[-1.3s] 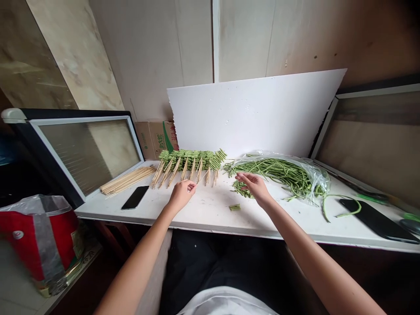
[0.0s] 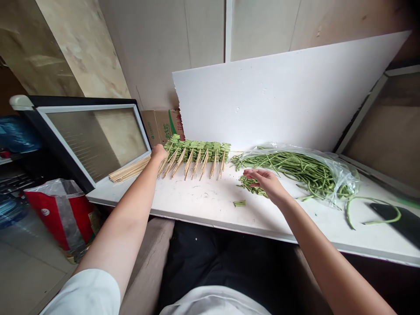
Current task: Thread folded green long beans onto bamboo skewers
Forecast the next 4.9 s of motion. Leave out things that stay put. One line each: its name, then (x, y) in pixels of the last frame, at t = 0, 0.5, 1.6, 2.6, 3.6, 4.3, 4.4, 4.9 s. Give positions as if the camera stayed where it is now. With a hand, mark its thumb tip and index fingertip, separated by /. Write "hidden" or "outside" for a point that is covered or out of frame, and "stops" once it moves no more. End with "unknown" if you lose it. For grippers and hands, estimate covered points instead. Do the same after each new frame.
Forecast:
bamboo skewer, bare or with a few bean pieces: hidden hidden hidden hidden hidden (187, 156) (191, 168) (219, 172)
short green bean piece: (240, 202) (240, 202) (240, 202) (240, 202) (240, 202) (237, 186) (241, 178) (264, 160)
right hand: (246, 171)/(244, 173) (246, 172)/(243, 175) (235, 178)/(232, 180) (229, 188)/(228, 192) (238, 200)/(238, 199) (238, 186)/(238, 186) (240, 180)/(240, 178) (265, 166)/(263, 164)

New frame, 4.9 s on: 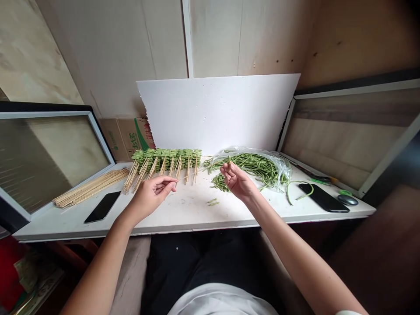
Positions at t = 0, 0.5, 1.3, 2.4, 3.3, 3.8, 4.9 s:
short green bean piece: (229, 161) (229, 161) (226, 164) (212, 177) (200, 175) stops
short green bean piece: (212, 201) (212, 201) (212, 201) (212, 201) (212, 199) (214, 192) (224, 171)
left hand: (175, 186)/(177, 183) (175, 186)/(177, 183) (175, 187)/(177, 184) (184, 190)/(187, 189) (179, 186)/(180, 185) stops
right hand: (229, 165)/(228, 164) (230, 164)/(227, 163) (227, 165)/(224, 166) (212, 178)/(210, 179) (212, 198)/(210, 197) (212, 192)/(213, 193) (225, 170)/(225, 169)

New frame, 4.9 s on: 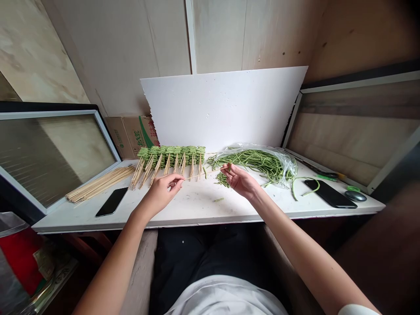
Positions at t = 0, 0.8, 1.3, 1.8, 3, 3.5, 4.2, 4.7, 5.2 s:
short green bean piece: (228, 166) (229, 165) (228, 165) (229, 163) (221, 167) (214, 173) (208, 170) stops
short green bean piece: (219, 199) (219, 199) (219, 199) (219, 199) (219, 199) (219, 199) (219, 199) (217, 190) (228, 168)
right hand: (230, 166)/(229, 165) (230, 165)/(227, 165) (229, 163)/(227, 164) (230, 165)/(229, 164) (221, 171)/(223, 170) (214, 176)/(215, 176) (216, 200)/(215, 195) (218, 192)/(217, 192) (230, 166)/(227, 167)

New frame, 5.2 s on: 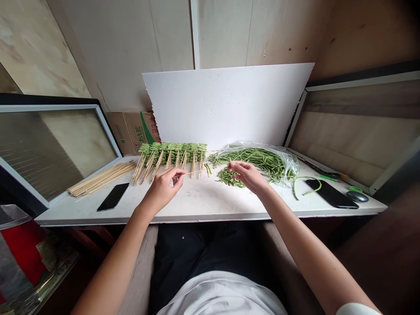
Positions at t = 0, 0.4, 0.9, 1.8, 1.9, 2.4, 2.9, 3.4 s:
bamboo skewer, bare or with a few bean pieces: (200, 171) (201, 171) (201, 171) (206, 173) (206, 174) (205, 174) (201, 174) (186, 185)
short green bean piece: (207, 169) (208, 169) (207, 168) (214, 173) (214, 173) (212, 172) (208, 172) (191, 184)
short green bean piece: (209, 169) (210, 169) (209, 168) (216, 173) (216, 173) (214, 172) (210, 172) (192, 184)
short green bean piece: (230, 165) (236, 159) (235, 160) (220, 171) (218, 172) (216, 172) (212, 172) (194, 184)
left hand: (183, 176)/(186, 175) (183, 176)/(186, 175) (183, 176)/(186, 176) (187, 178)/(192, 178) (188, 179)/(194, 179) (188, 179)/(192, 179) (186, 179)/(187, 177) (176, 188)/(174, 187)
right hand: (232, 164)/(229, 165) (237, 158)/(234, 162) (234, 160)/(230, 164) (222, 169)/(221, 172) (219, 171)/(219, 173) (216, 175)/(215, 174) (215, 176)/(212, 172) (241, 170)/(239, 169)

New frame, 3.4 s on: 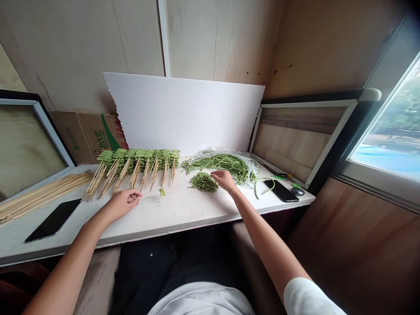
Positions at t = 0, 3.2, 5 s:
right hand: (211, 175)/(209, 175) (224, 162)/(228, 160) (240, 137)/(241, 138)

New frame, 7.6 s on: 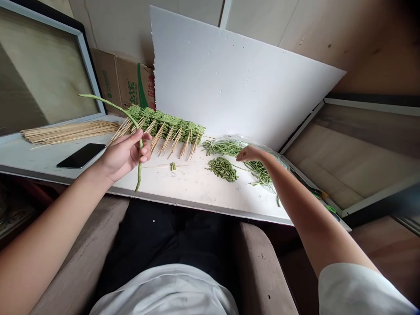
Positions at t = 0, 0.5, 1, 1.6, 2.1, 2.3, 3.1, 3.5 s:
whole green long bean: (131, 118) (136, 125) (134, 127) (136, 128) (163, 139) (166, 149) (162, 166) (161, 163)
left hand: (143, 132)/(149, 139) (148, 137)/(152, 143) (147, 137)/(149, 142) (149, 138)/(152, 145) (160, 148)/(166, 155) (172, 154)/(173, 160) (184, 170)/(188, 163) (184, 169)/(186, 175)
right hand: (238, 159)/(239, 157) (253, 161)/(254, 163) (257, 158)/(252, 154) unknown

